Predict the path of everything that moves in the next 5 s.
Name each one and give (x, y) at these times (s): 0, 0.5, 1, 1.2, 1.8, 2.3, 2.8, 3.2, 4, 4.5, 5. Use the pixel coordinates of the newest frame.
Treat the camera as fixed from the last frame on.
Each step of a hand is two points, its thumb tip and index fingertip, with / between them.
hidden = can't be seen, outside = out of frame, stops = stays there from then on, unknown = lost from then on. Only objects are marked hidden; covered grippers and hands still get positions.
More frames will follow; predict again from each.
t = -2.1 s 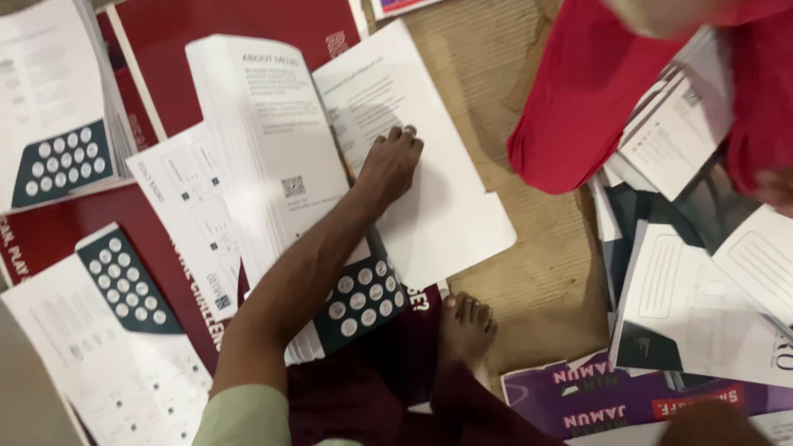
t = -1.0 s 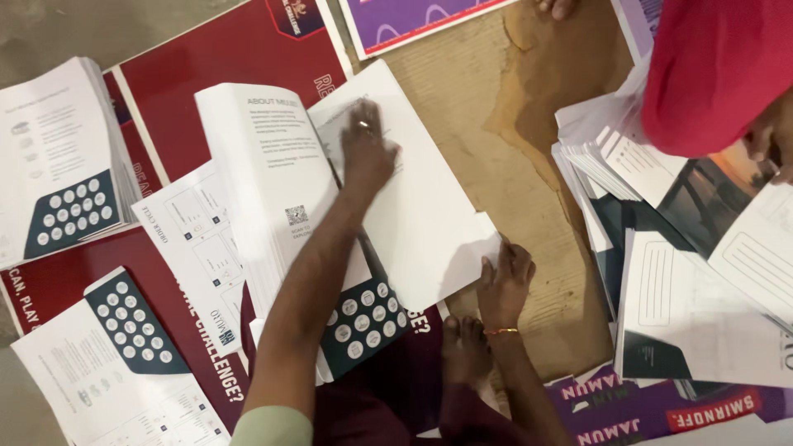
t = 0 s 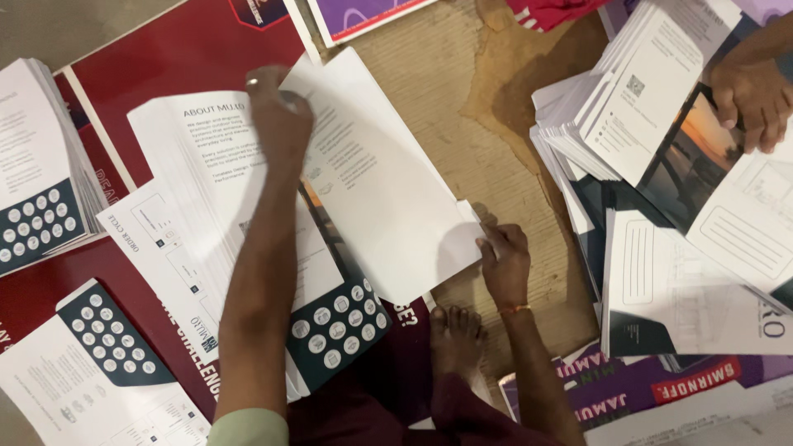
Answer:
left hand: (296, 107)/(293, 85) (451, 229)/(462, 216) (435, 223)/(463, 206) (412, 167)/(432, 144) (289, 81)/(284, 47) (328, 111)/(307, 76) (314, 106)/(305, 72) (310, 105)/(301, 71) (436, 212)/(467, 195) (431, 218)/(462, 202) (311, 75)/(311, 56)
right hand: (480, 242)/(482, 225) (478, 243)/(480, 233) (471, 244)/(479, 235) (465, 240)/(470, 229) (316, 392)/(294, 325) (337, 358)/(322, 297) (493, 236)/(509, 208) (488, 239)/(507, 216) (482, 247)/(484, 230) (468, 240)/(480, 227) (350, 313)/(351, 244)

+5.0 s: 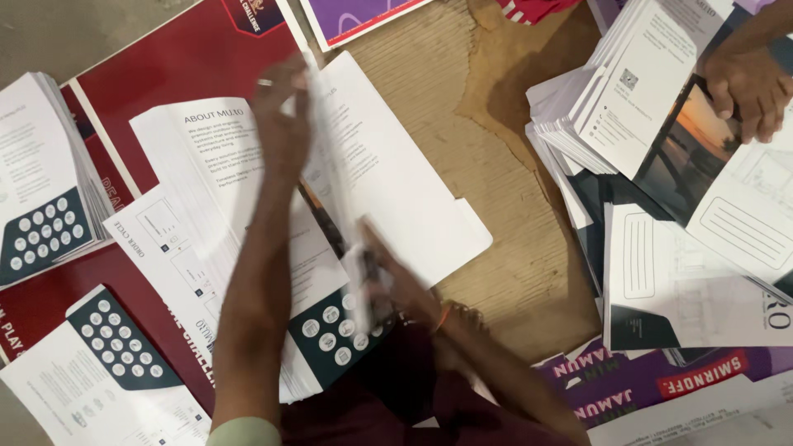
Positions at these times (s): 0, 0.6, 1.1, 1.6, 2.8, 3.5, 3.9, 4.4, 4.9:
left hand: (300, 80)/(300, 61) (327, 114)/(293, 74) (306, 108)/(291, 83) (280, 97)/(280, 84) (295, 75)/(297, 60) (324, 124)/(296, 86) (286, 102)/(286, 88) (396, 182)/(423, 155) (435, 226)/(454, 211)
right hand: (348, 311)/(347, 243) (317, 370)/(296, 305) (462, 234)/(481, 209) (474, 238)/(479, 220) (351, 293)/(343, 241) (319, 357)/(301, 292) (444, 237)/(463, 208) (474, 242)/(476, 224) (458, 244)/(473, 228)

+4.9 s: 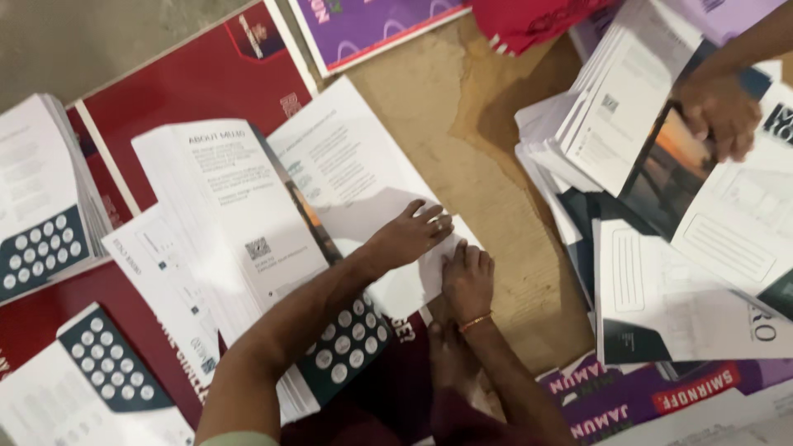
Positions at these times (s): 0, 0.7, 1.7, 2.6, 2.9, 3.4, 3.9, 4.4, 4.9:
stack of white printed folder sheets: (325, 221) (336, 215) (330, 212) (326, 217) (325, 221) (339, 214) (338, 209) (329, 217) (324, 217)
left hand: (427, 237)/(445, 223) (272, 66)/(281, 58) (285, 121)/(286, 109) (434, 241)/(448, 225) (389, 183)/(407, 156) (249, 72)/(249, 58) (328, 132)/(305, 99) (296, 130)/(296, 113) (376, 191)/(392, 156)
right hand: (448, 255)/(463, 239) (314, 354)/(305, 286) (455, 248)/(471, 221) (439, 257)/(460, 241) (455, 248)/(453, 237) (308, 355)/(299, 290) (330, 331)/(322, 278) (467, 251)/(485, 229) (467, 257)/(467, 244)

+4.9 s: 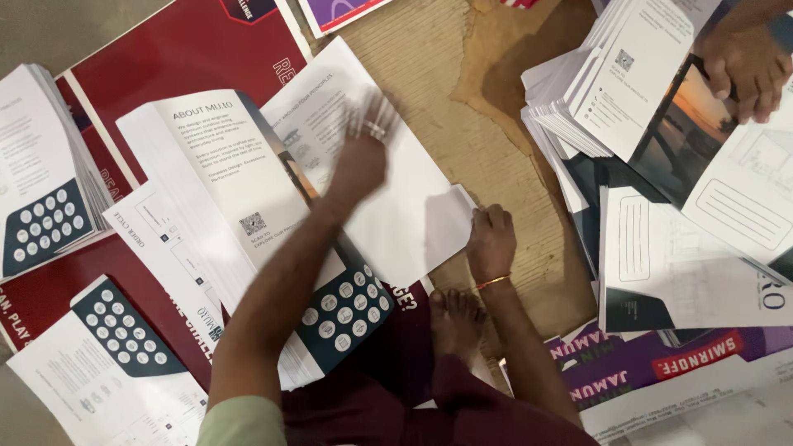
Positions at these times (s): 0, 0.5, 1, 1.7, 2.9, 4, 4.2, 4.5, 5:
stack of white printed folder sheets: (325, 186) (325, 190) (335, 189) (335, 192) (326, 186) (323, 184) (323, 186) (325, 181) (342, 182)
left hand: (378, 156)/(394, 118) (422, 212)/(453, 201) (362, 103)/(358, 68) (331, 116)/(297, 69) (439, 203)/(463, 187) (439, 201)/(462, 184) (441, 203)/(458, 188) (439, 205)/(451, 193) (350, 78)/(340, 45)
right hand: (474, 225)/(475, 212) (446, 230)/(469, 211) (417, 234)/(416, 191) (328, 355)/(307, 294) (472, 218)/(472, 200) (475, 216)/(478, 202) (471, 215)/(476, 210) (451, 223)/(467, 207) (368, 283)/(380, 214)

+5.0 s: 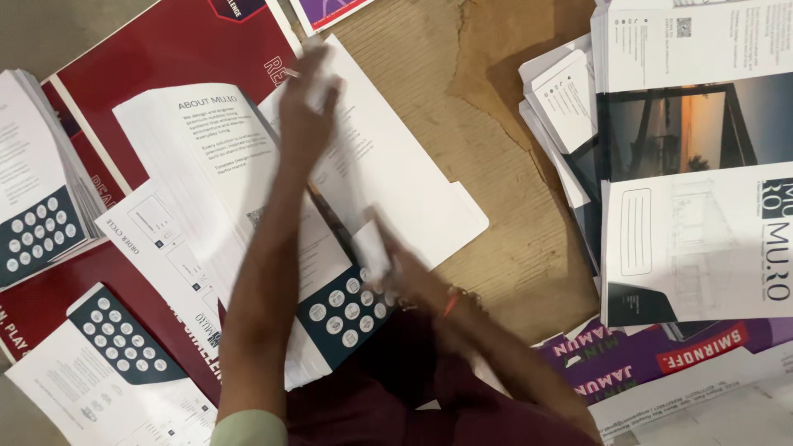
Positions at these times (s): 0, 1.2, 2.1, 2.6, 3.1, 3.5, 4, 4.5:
stack of white printed folder sheets: (332, 188) (317, 184) (322, 192) (312, 202) (310, 195) (321, 198) (299, 205) (342, 148)
left hand: (336, 82)/(324, 49) (405, 187)/(439, 162) (270, 96)/(248, 69) (223, 206)/(192, 183) (275, 127)/(247, 99) (274, 140)/(256, 120) (253, 169)/(223, 126) (145, 211)/(83, 192)
right hand: (363, 289)/(373, 218) (464, 214)/(467, 201) (496, 183)/(470, 190) (470, 193)/(460, 185) (427, 276)/(420, 262) (386, 288)/(388, 278) (377, 268)/(373, 264) (527, 173)/(532, 168)

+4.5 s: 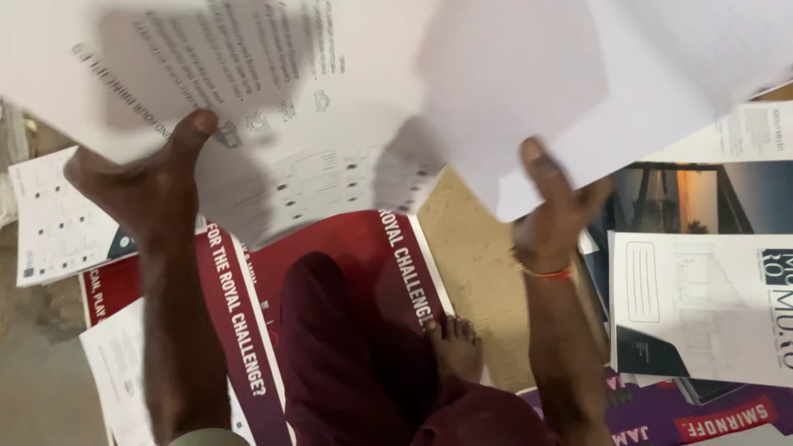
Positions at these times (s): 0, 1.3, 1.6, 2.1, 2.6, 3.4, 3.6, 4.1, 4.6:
stack of white printed folder sheets: (365, 105) (393, 82) (370, 99) (379, 113) (369, 205) (368, 227) (363, 226) (356, 224) (353, 221)
left hand: (208, 122)/(167, 102) (264, 156)/(219, 132) (275, 167)/(225, 136) (267, 164)/(231, 136) (301, 196)/(291, 191) (309, 223)/(287, 220) (310, 227)/(270, 190) (319, 246)/(300, 189) (297, 232)/(290, 188)
right hand: (521, 163)/(523, 153) (546, 146)/(585, 134) (535, 161)/(562, 148) (519, 158)/(547, 141) (455, 184)/(470, 184) (462, 196)/(472, 191) (456, 196)/(467, 191) (446, 191)/(460, 190) (451, 192)/(469, 188)

